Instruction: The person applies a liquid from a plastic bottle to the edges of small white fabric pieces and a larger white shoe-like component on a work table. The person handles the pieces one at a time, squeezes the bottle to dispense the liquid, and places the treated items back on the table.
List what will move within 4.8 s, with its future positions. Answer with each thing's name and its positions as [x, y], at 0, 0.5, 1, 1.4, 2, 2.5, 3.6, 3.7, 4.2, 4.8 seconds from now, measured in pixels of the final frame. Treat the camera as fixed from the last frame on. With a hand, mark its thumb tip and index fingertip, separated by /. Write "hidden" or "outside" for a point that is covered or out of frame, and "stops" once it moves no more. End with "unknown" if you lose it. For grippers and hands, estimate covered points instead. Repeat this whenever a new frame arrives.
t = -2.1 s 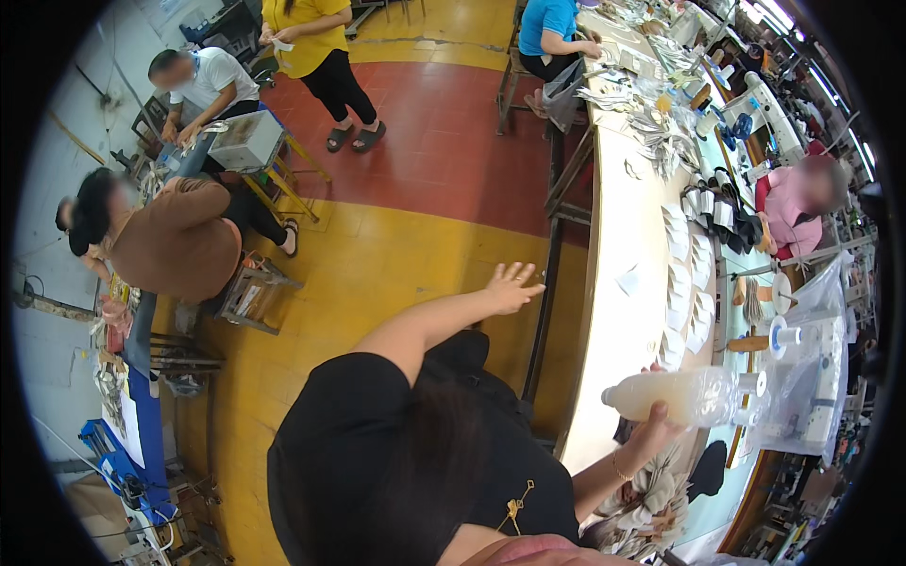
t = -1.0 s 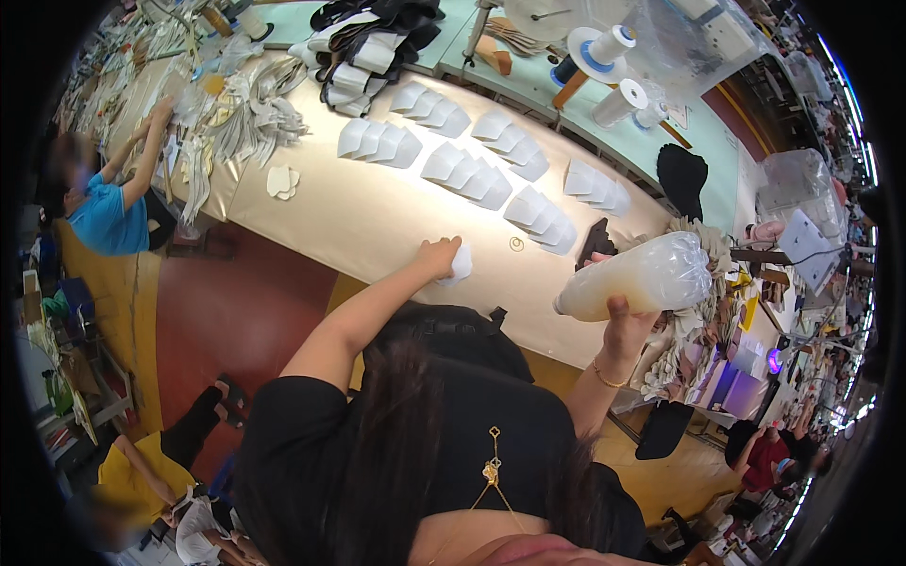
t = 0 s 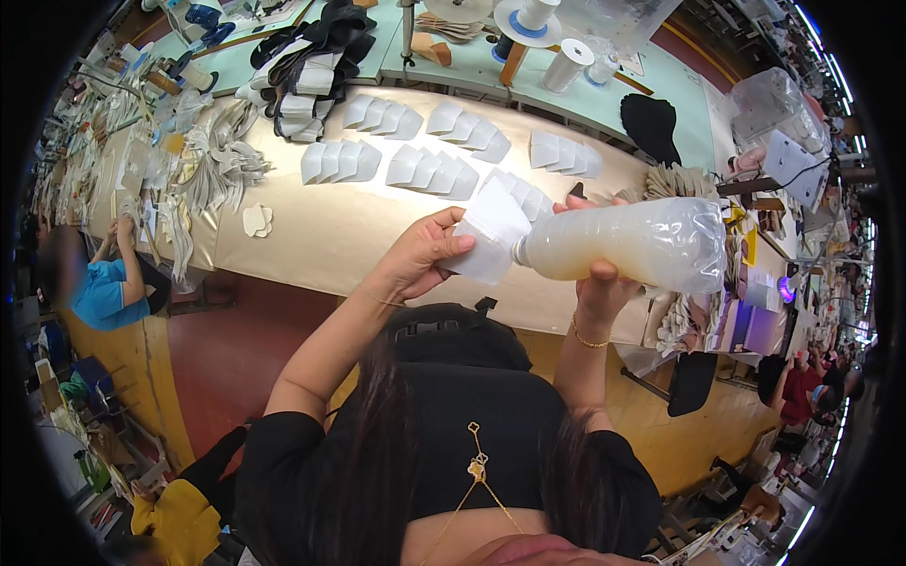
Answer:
clear plastic glue bottle: [626, 243] [630, 225] [611, 192] [645, 176] [650, 199] [632, 222] [597, 242] [604, 237] [639, 211] [613, 239]
white fabric shoe piece: [490, 232] [485, 206] [497, 198] [523, 164] [501, 166] [463, 141] [445, 130] [449, 132] [475, 151] [483, 153]
left hand: [472, 239]/[483, 216] [490, 253]/[503, 228] [500, 252]/[513, 229] [491, 245]/[504, 219] [491, 232]/[508, 209] [478, 189]/[498, 177] [464, 166]/[498, 161] [467, 172]/[496, 160] [465, 182]/[492, 165] [462, 183]/[486, 163]
right hand: [598, 267]/[612, 195] [587, 246]/[615, 173] [550, 206]/[593, 158] [603, 185]/[633, 150] [629, 205]/[650, 151] [591, 235]/[646, 176] [555, 262]/[605, 183] [549, 260]/[591, 180] [608, 214]/[651, 169] [566, 261]/[629, 183]

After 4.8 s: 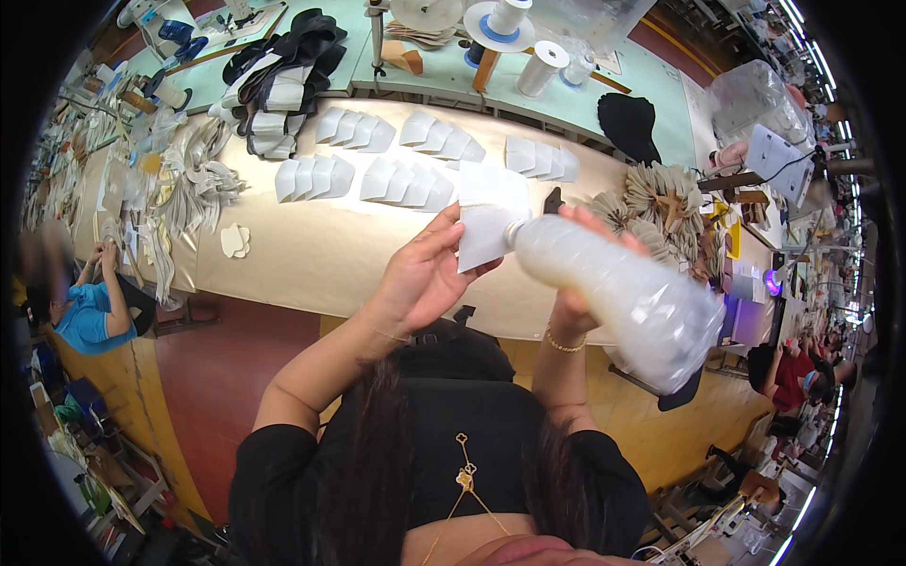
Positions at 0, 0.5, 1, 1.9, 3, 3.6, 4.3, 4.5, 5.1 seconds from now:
clear plastic glue bottle: [617, 290] [594, 292] [585, 250] [588, 254] [589, 242] [605, 217] [618, 303] [601, 299] [591, 282]
white fabric shoe piece: [490, 215] [481, 219] [371, 225] [332, 248] stops
white fabric shoe piece: hidden hidden [407, 277] [416, 268] [467, 266] [481, 279] [478, 236] [480, 233] [470, 236]
left hand: [458, 224]/[482, 199] [455, 222]/[476, 199] [358, 229]/[364, 221] [424, 286]/[406, 265] [468, 286]/[484, 268] [471, 303]/[489, 273] [459, 250]/[476, 224] [465, 244]/[489, 230] [433, 213]/[502, 240]
right hand: [571, 315]/[634, 228] [547, 317]/[601, 233] [592, 268]/[588, 207] [593, 273]/[589, 208] [537, 262]/[576, 188] [563, 229]/[586, 180] [586, 339]/[629, 239] [555, 333]/[617, 236] [541, 304]/[596, 203]

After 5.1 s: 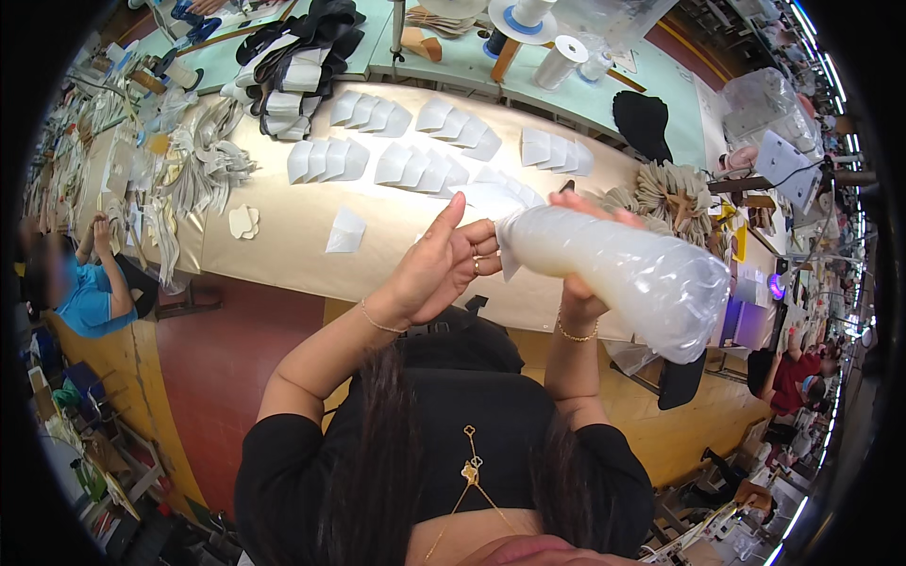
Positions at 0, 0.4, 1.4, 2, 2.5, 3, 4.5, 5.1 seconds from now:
clear plastic glue bottle: [620, 269] [629, 254] [636, 216] [581, 261] [589, 228] [598, 230] [589, 255] [584, 209]
white fabric shoe piece: [498, 219] [494, 199] [496, 201] [479, 181] [328, 223] [327, 230] stops
white fabric shoe piece: hidden hidden hidden hidden [390, 261] [390, 261] [460, 238] [471, 247]
left hand: [462, 195]/[527, 226] [456, 186]/[507, 191] [480, 210]/[495, 196] [453, 194]/[464, 184] [305, 214]/[315, 219] [316, 215]/[297, 213] [452, 250]/[467, 220] [482, 255]/[498, 233]
right hand: [573, 288]/[624, 194] [588, 292]/[631, 203] [597, 231]/[635, 159] [552, 288]/[583, 202] [592, 245]/[587, 185] [604, 246]/[595, 187] [553, 277]/[582, 196] [563, 229]/[588, 163]

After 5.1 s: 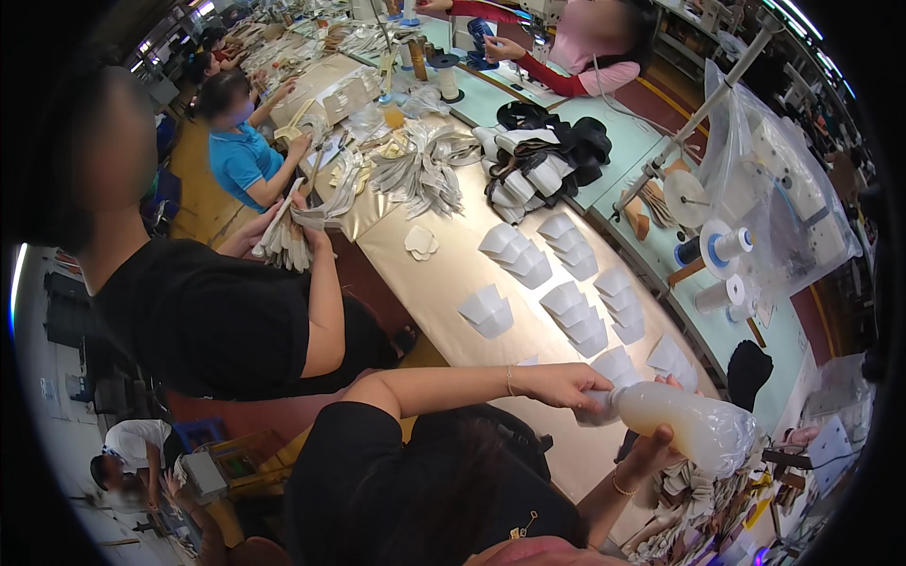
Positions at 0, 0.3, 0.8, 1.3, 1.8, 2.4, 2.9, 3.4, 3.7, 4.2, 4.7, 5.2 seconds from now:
clear plastic glue bottle: [684, 422] [688, 419] [695, 415] [712, 409] [714, 421] [721, 441] [711, 439] [714, 401] [716, 377] [717, 439] [720, 438] [730, 437]
white fabric shoe piece: [600, 403] [603, 405] [605, 409] [609, 412] [622, 385] [621, 348] [622, 372] [627, 393] [625, 417] [627, 355] [627, 363] [633, 365]
left hand: [598, 412]/[615, 404] [601, 412]/[618, 407] [603, 416]/[626, 406] [602, 421]/[626, 407] [606, 393]/[629, 381] [597, 358]/[609, 336] [599, 387]/[618, 348] [604, 410]/[634, 374] [593, 420]/[629, 400] [613, 369]/[630, 339] [610, 381]/[630, 347] [618, 373]/[634, 349]
right hand: [667, 427]/[703, 392] [669, 421]/[702, 388] [681, 417]/[709, 385] [700, 410]/[720, 386] [704, 422]/[731, 397] [715, 453]/[743, 413] [697, 447]/[734, 404] [701, 405]/[729, 371] [703, 380]/[725, 358] [703, 448]/[739, 405] [697, 446]/[741, 400] [721, 441]/[754, 402]

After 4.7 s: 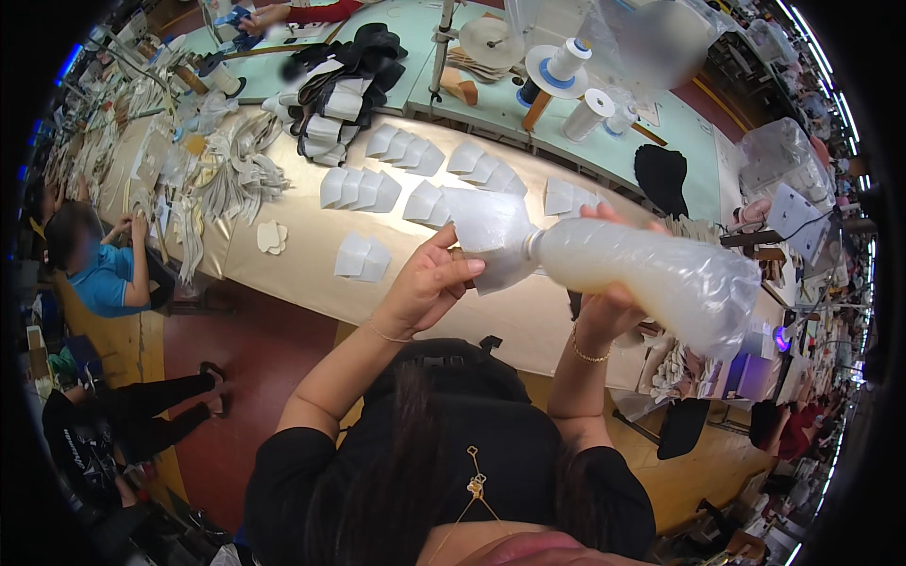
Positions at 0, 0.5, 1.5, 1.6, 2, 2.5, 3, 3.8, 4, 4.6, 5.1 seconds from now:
clear plastic glue bottle: [647, 272] [662, 263] [619, 267] [611, 280] [636, 276] [643, 277] [651, 244] [628, 239] [619, 244] [595, 274] [588, 285]
white fabric shoe piece: [494, 238] [503, 235] [490, 222] [488, 220] [491, 223] [493, 226] [413, 247] [338, 249] stops
white fabric shoe piece: [411, 295] [411, 295] [411, 295] [411, 295] [411, 295] [411, 295] [411, 295] [411, 295] [422, 287] [450, 265] [471, 287]
left hand: [482, 267]/[489, 218] [486, 255]/[496, 218] [461, 219]/[511, 225] [458, 218]/[502, 217] [476, 231]/[499, 217] [470, 232]/[492, 218] [403, 250]/[412, 249] [337, 235]/[321, 230] [432, 299]/[413, 286] [463, 288]/[478, 257] [490, 302]/[499, 292]
right hand: [618, 298]/[652, 214] [649, 277]/[673, 209] [581, 286]/[618, 202] [566, 312]/[607, 215] [610, 312]/[645, 222] [635, 295]/[656, 223] [639, 255]/[660, 202] [621, 249]/[640, 204] [612, 258]/[632, 208] [568, 293]/[592, 222] [553, 311]/[581, 223]

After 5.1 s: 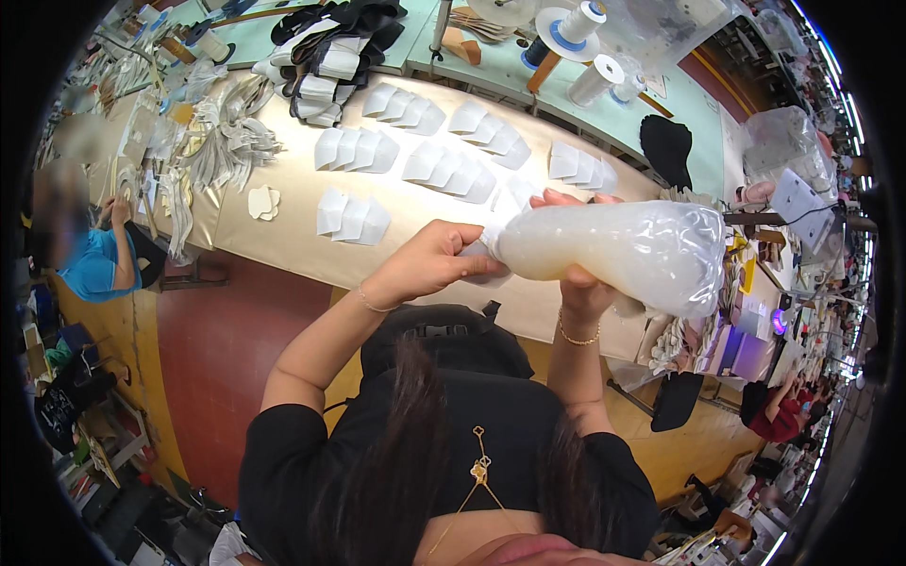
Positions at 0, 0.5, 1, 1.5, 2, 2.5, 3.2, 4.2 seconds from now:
clear plastic glue bottle: [612, 250] [627, 225] [650, 204] [669, 273] [650, 275] [640, 256] [640, 275] [622, 253]
white fabric shoe piece: [493, 248] [500, 255] [514, 250] [512, 227] [519, 222] [515, 221] [514, 200] [421, 213]
left hand: [501, 265]/[509, 255] [503, 279]/[509, 268] [499, 278]/[515, 231] [494, 252]/[505, 203] [502, 219]/[529, 204] [476, 191]/[540, 216] [486, 202]/[515, 189] [396, 210]/[406, 202]
right hand: [576, 277]/[603, 185] [586, 239]/[614, 175] [601, 220]/[627, 170] [654, 296]/[671, 212] [606, 289]/[662, 207] [588, 277]/[639, 187] [609, 292]/[654, 211] [638, 274]/[608, 203]

